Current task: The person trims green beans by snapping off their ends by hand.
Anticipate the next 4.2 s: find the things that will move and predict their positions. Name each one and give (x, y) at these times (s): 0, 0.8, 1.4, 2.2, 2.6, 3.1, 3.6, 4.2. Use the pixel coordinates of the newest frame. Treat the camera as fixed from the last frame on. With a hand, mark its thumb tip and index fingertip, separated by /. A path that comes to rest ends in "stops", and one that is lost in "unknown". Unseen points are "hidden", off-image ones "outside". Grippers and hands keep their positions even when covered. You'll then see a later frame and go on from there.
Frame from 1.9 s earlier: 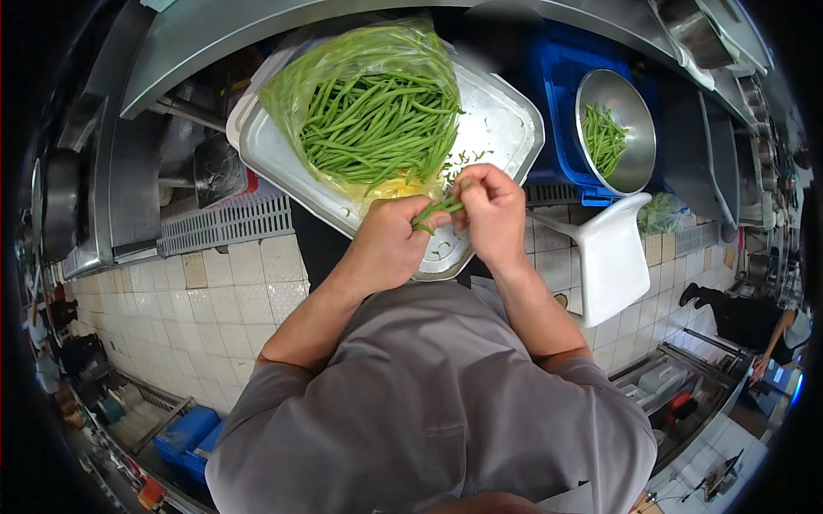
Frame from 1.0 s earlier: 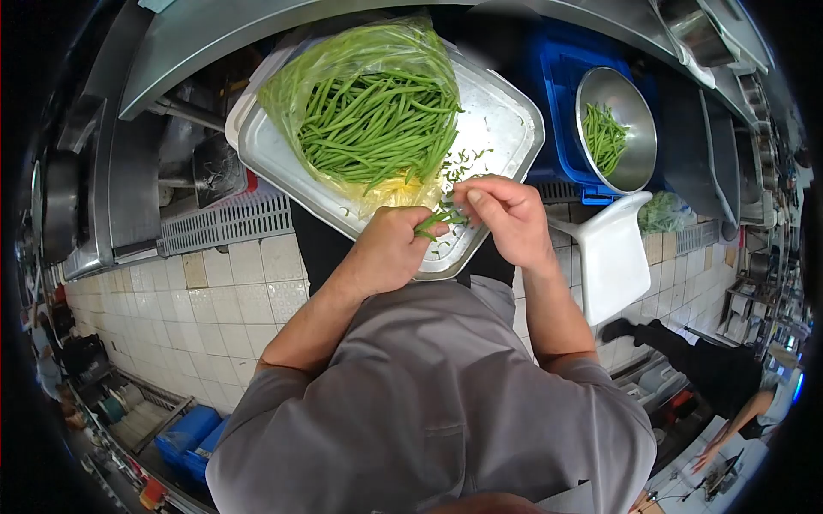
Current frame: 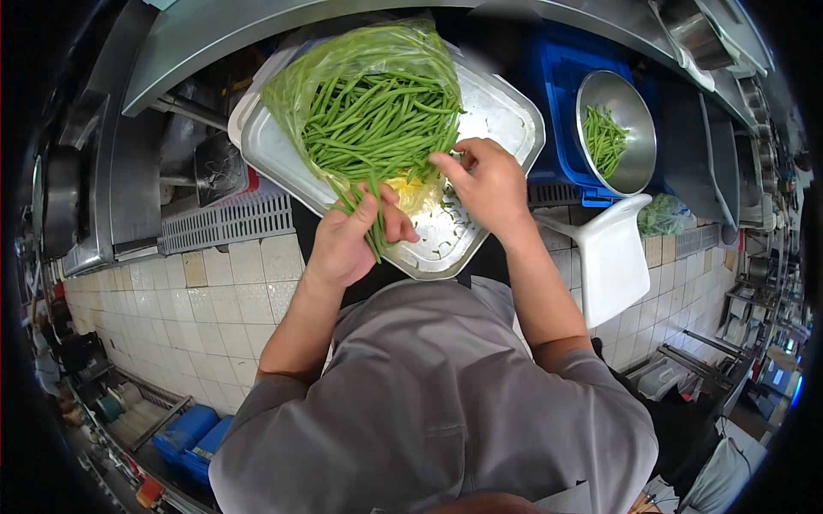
bunch of green beans: (366, 216) (420, 197) (423, 194) (411, 194) (479, 170) (496, 177) (407, 194) (399, 189)
left hand: (366, 188)/(393, 196) (439, 197)/(437, 179) (436, 202)/(435, 192) (419, 194)/(419, 190) (520, 121)/(539, 135) (492, 181)/(500, 156) (400, 191)/(407, 186) (396, 180)/(404, 177)
right hand: (440, 164)/(458, 157) (462, 190)/(458, 183) (447, 192)/(441, 173) (443, 184)/(438, 177) (473, 181)/(462, 179) (500, 198)/(492, 193) (436, 175)/(427, 162) (407, 207)/(415, 197)

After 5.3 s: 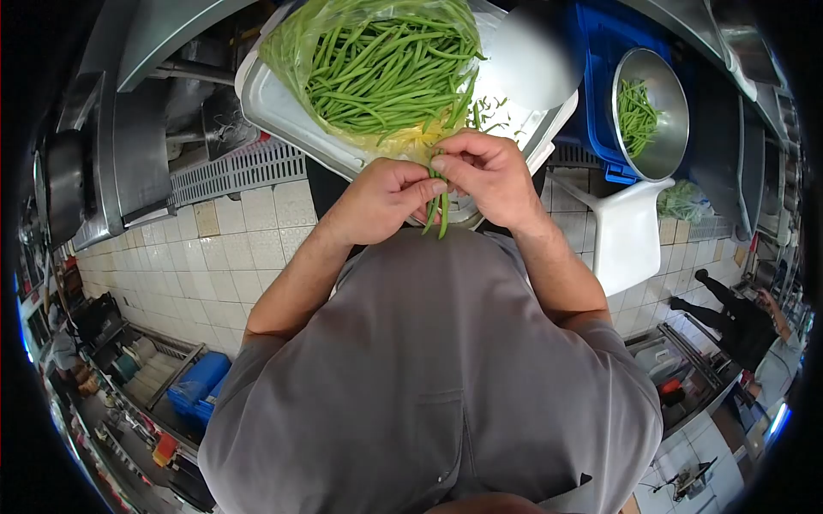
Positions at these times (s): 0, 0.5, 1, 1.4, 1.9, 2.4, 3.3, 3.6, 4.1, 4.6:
bunch of green beans: (437, 203) (423, 179) (431, 164) (437, 158) (439, 157) (441, 161) (437, 148) (418, 158) (387, 130) (384, 126)
left hand: (441, 186)/(440, 202) (435, 170)/(442, 162) (425, 170)/(428, 160) (428, 166)/(429, 155) (431, 165)/(432, 154) (433, 170)/(435, 158) (427, 153)/(427, 142) (413, 150)/(419, 146) (345, 103)/(361, 97) (341, 101)/(355, 92)
right hand: (436, 163)/(434, 158) (435, 159)/(433, 148) (448, 167)/(442, 159) (447, 161)/(443, 153) (451, 145)/(448, 149) (454, 167)/(453, 156) (444, 152)/(440, 154) (441, 142)/(433, 158) (438, 161)/(429, 156) (441, 146)/(429, 145)

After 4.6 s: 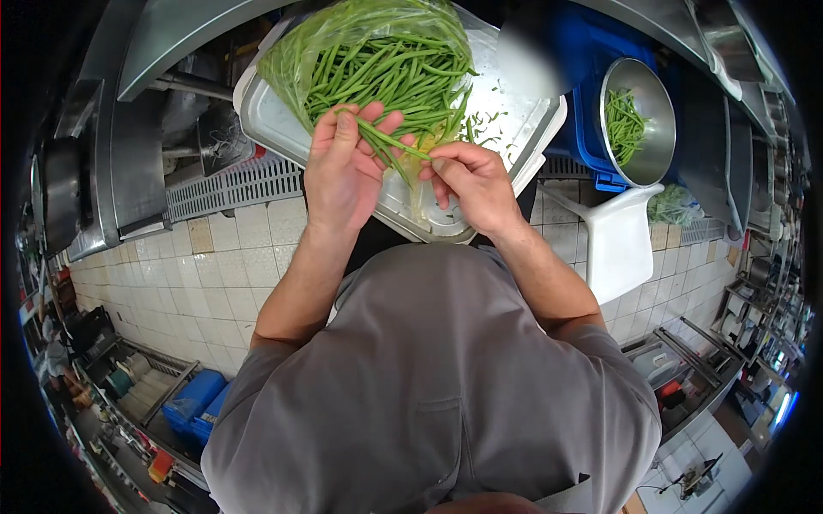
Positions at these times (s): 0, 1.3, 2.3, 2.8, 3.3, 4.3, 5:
bunch of green beans: (382, 141) (390, 138) (435, 138) (436, 151) (440, 169) (396, 138) (384, 124)
left hand: (341, 117)/(355, 108) (339, 116)/(358, 110) (421, 142)/(438, 117) (446, 156)/(447, 143) (431, 180)/(439, 165) (412, 133)/(416, 133) (347, 101)/(359, 101)
right hand: (437, 161)/(425, 160) (407, 170)/(400, 167) (467, 139)/(459, 125) (468, 146)/(461, 127) (462, 163)/(460, 154) (456, 146)/(453, 118) (445, 168)/(438, 144)

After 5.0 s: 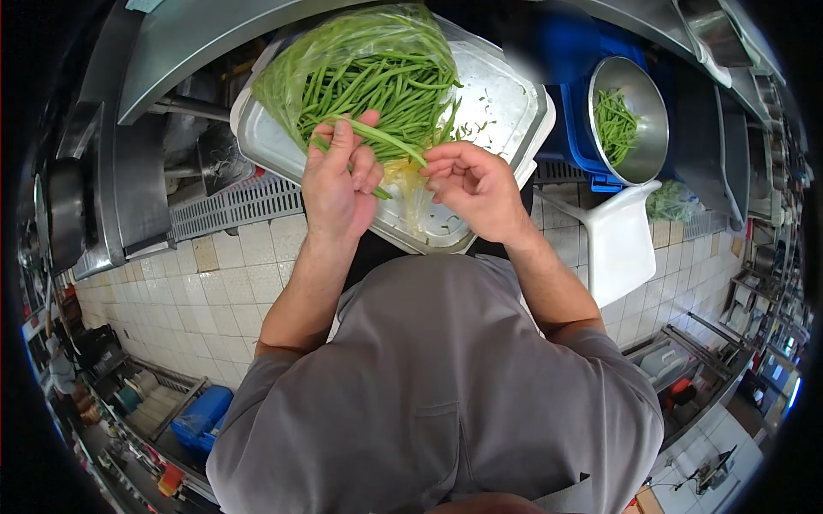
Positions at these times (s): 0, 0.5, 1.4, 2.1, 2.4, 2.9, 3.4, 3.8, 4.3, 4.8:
bunch of green beans: (373, 141) (375, 148) (387, 157) (327, 170) (327, 181) (409, 159) (407, 173) (406, 181) stops
left hand: (336, 121)/(347, 121) (334, 124)/(347, 122) (352, 136)/(359, 130) (289, 135)/(308, 119) (309, 145)/(334, 137) (397, 134)/(421, 130) (424, 161)/(433, 161) (427, 181)/(429, 186) (434, 189)/(430, 189) (428, 182)/(424, 179)
right hand: (434, 181)/(426, 158) (433, 173)/(423, 167) (423, 165)/(414, 156) (438, 157)/(445, 143) (427, 145)/(435, 135) (465, 185)/(473, 181) (442, 184)/(443, 171) (447, 163)/(434, 149) (458, 138)/(451, 137) (449, 157)/(444, 155)

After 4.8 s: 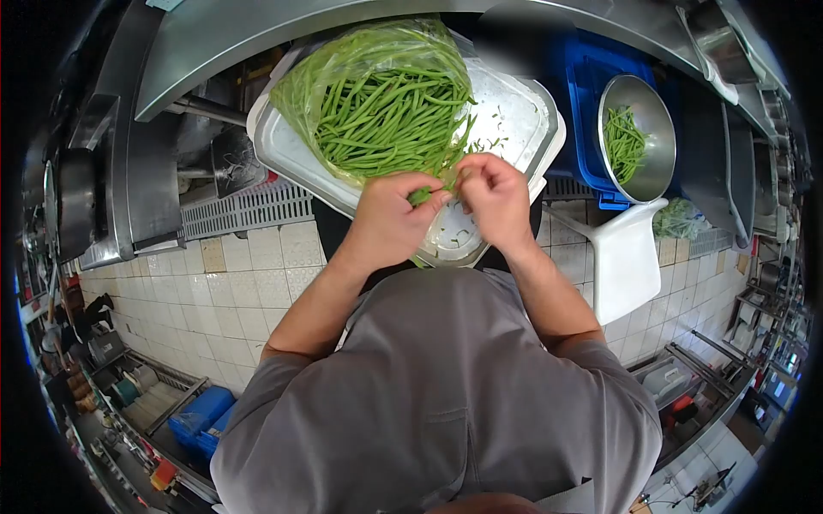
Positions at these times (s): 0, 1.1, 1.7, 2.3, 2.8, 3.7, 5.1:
bunch of green beans: (424, 195) (385, 174) (376, 167) (664, 157) hidden hidden hidden
bunch of green beans: hidden hidden hidden hidden hidden (425, 164) (434, 186)
left hand: (443, 197)/(439, 194) (369, 149)/(378, 145) (357, 150)/(365, 140) (681, 111)/(655, 104) (424, 184)/(424, 167) (427, 178)/(422, 147) (451, 198)/(459, 194)
right hand: (464, 173)/(459, 172) (459, 168)/(444, 189) (452, 209)/(439, 217) (474, 203)/(475, 180) (494, 177)/(488, 166) (440, 156)/(438, 148) (472, 181)/(467, 170)

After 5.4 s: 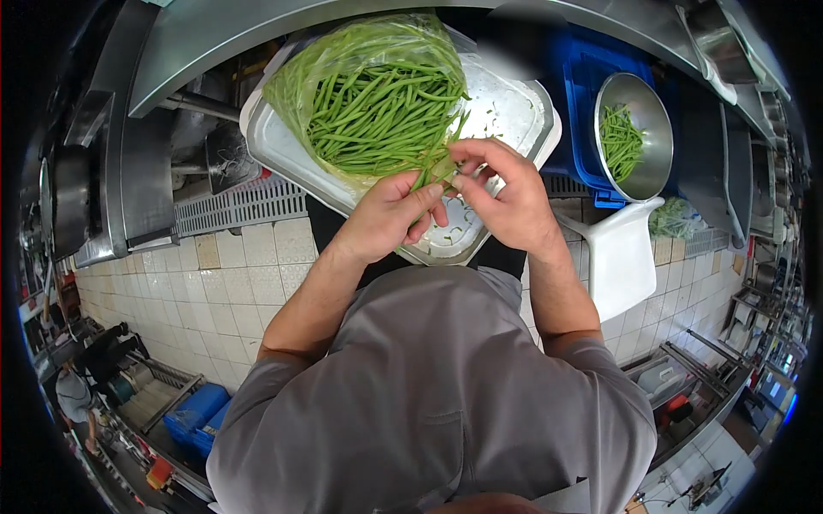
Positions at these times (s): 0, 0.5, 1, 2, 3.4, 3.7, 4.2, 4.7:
left hand: (438, 187)/(451, 192) (441, 193)/(448, 206) (443, 190)/(437, 208) (441, 186)/(442, 196) (438, 179)/(442, 179) (447, 183)/(450, 187) stops
right hand: (460, 173)/(457, 158) (446, 183)/(447, 174) (471, 154)/(464, 147) (461, 182)/(458, 177) (463, 184)/(461, 183) (470, 158)/(459, 166) (465, 179)/(457, 176) (467, 167)/(457, 172)

